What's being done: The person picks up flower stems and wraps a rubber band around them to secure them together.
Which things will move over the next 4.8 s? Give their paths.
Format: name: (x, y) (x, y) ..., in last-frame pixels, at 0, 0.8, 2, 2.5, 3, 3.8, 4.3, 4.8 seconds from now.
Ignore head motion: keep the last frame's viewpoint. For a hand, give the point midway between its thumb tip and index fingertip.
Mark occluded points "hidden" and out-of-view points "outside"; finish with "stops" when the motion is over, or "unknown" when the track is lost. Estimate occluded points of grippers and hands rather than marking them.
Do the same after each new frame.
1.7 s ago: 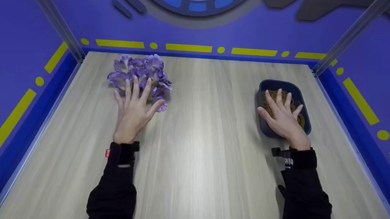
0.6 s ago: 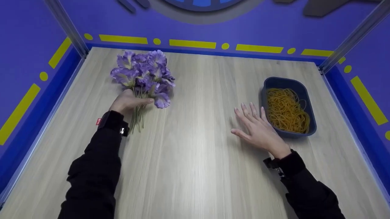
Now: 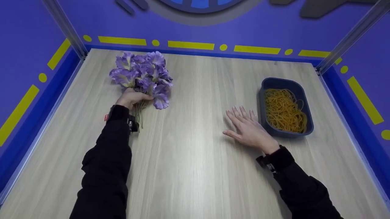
bunch of purple flowers with green stems: (142, 82) (139, 77) (169, 95) (168, 94) (169, 96) (157, 98) (129, 94) (123, 95)
left hand: (149, 99) (151, 93) (198, 108) unknown

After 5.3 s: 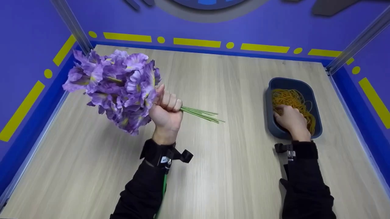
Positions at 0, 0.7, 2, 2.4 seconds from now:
yellow rubber band: hidden hidden (277, 94) (256, 111)
right hand: (276, 112) (279, 110) (287, 96) (266, 110)

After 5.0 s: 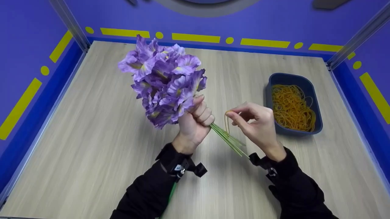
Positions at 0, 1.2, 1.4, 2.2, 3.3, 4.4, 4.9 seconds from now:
bunch of purple flowers with green stems: (172, 92) (134, 92) (134, 92) (135, 93) (170, 92) (138, 91) (156, 89)
yellow rubber band: (227, 125) (199, 127) (200, 126) (201, 124) (226, 132) (207, 128) (219, 138)
left hand: (199, 108) (162, 97) (162, 97) (163, 98) (198, 115) (182, 107) (186, 115)
right hand: (231, 117) (200, 145) (201, 143) (198, 142) (226, 117) (208, 152) (230, 123)

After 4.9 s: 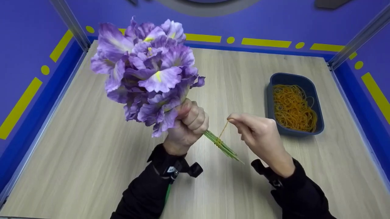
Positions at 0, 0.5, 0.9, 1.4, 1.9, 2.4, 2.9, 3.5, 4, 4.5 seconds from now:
bunch of purple flowers with green stems: (157, 89) (154, 90) (142, 91) (126, 91) (123, 89) (137, 88) (123, 92) (131, 97) (117, 98) (94, 100)
yellow rubber band: (220, 139) (217, 138) (211, 129) (203, 127) (203, 125) (211, 130) (208, 124) (216, 127) (213, 130) (206, 131)
left hand: (187, 115) (179, 110) (170, 105) (165, 105) (170, 106) (186, 109) (180, 109) (189, 116) (176, 115) (157, 117)
right hand: (232, 123) (212, 129) (200, 143) (198, 155) (208, 150) (229, 132) (220, 140) (232, 137) (231, 146) (236, 143)

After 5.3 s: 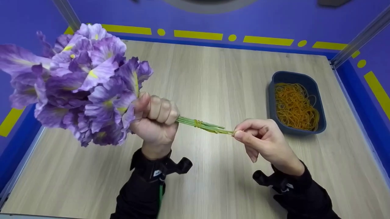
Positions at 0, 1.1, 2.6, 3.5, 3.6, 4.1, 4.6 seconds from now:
bunch of purple flowers with green stems: (94, 94) (99, 92) (169, 90) (172, 94) (174, 95) (178, 93) (183, 90)
yellow rubber band: (202, 126) (202, 127) (228, 145) (227, 135) (228, 135) hidden hidden
left hand: (150, 109) (149, 108) (196, 113) (194, 104) (196, 105) (201, 104) (202, 103)
right hand: (238, 139) (239, 139) (230, 136) (232, 130) (230, 133) (226, 143) (226, 144)

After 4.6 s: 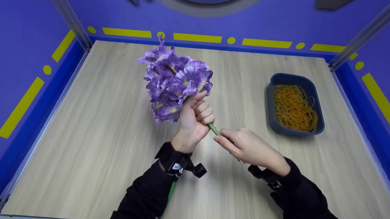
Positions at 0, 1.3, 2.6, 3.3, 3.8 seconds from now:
bunch of purple flowers with green stems: (182, 91) (210, 62) (232, 69) (227, 78) (226, 79)
left hand: (200, 104) (224, 96) (229, 99) (226, 100) (226, 102)
right hand: (224, 145) (229, 130) (224, 119) (228, 123) (228, 125)

